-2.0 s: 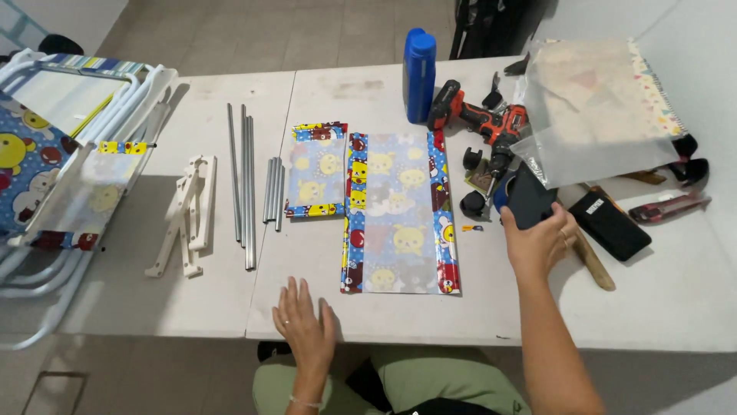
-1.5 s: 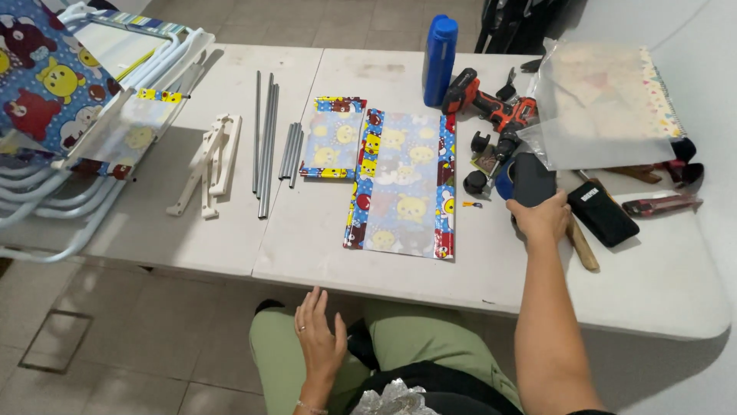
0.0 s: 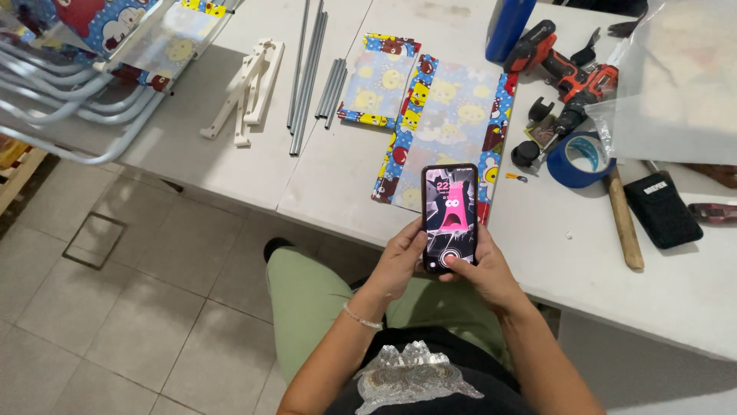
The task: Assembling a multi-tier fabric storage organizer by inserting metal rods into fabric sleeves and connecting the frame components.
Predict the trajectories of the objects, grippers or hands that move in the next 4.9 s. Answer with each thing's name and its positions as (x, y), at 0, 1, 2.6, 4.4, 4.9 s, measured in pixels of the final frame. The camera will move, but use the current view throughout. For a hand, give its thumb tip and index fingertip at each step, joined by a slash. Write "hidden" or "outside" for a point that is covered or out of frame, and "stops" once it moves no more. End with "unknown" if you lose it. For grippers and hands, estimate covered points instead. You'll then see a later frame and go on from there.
black smartphone: (449, 219) (471, 211) (574, 171) hidden hidden
cartoon-print multi-tier fabric organizer: (109, 25) (109, 25) (109, 25) outside (121, 42)
left hand: (427, 233)/(433, 214) (442, 246)/(443, 217) unknown
right hand: (445, 257)/(459, 215) (454, 240)/(473, 218) unknown

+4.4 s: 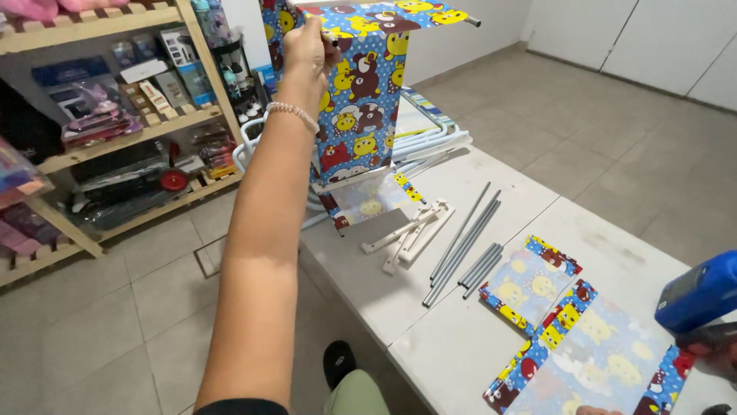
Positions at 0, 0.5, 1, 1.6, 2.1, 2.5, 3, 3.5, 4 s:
cartoon-print multi-tier fabric organizer: (357, 98) (350, 173) (347, 150) (342, 146) (357, 144) (364, 142) (366, 141) (369, 138) (378, 136)
small cartoon-print fabric sleeve panel: (389, 18) (382, 128) (395, 185) (380, 203) (390, 204) (398, 201) (401, 209) (406, 211) (411, 216)
left hand: (320, 24)/(325, 36) (298, 151)/(303, 155) (308, 221)/(286, 206) (248, 145)/(296, 137) (325, 142)/(320, 128) (355, 152)/(325, 126) (359, 149)/(327, 121) (358, 147)/(325, 121) (364, 148)/(331, 121)

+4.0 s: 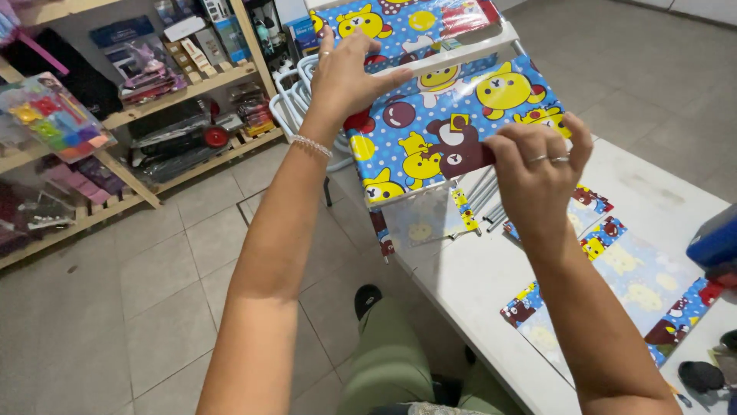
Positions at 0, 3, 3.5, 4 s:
cartoon-print multi-tier fabric organizer: (420, 71) (424, 134) (385, 110) (395, 168)
small cartoon-print fabric sleeve panel: (455, 133) (582, 229) stops
right hand: (483, 125)/(494, 144) (450, 246)/(452, 247) (497, 213)/(489, 223) (535, 219)/(530, 218)

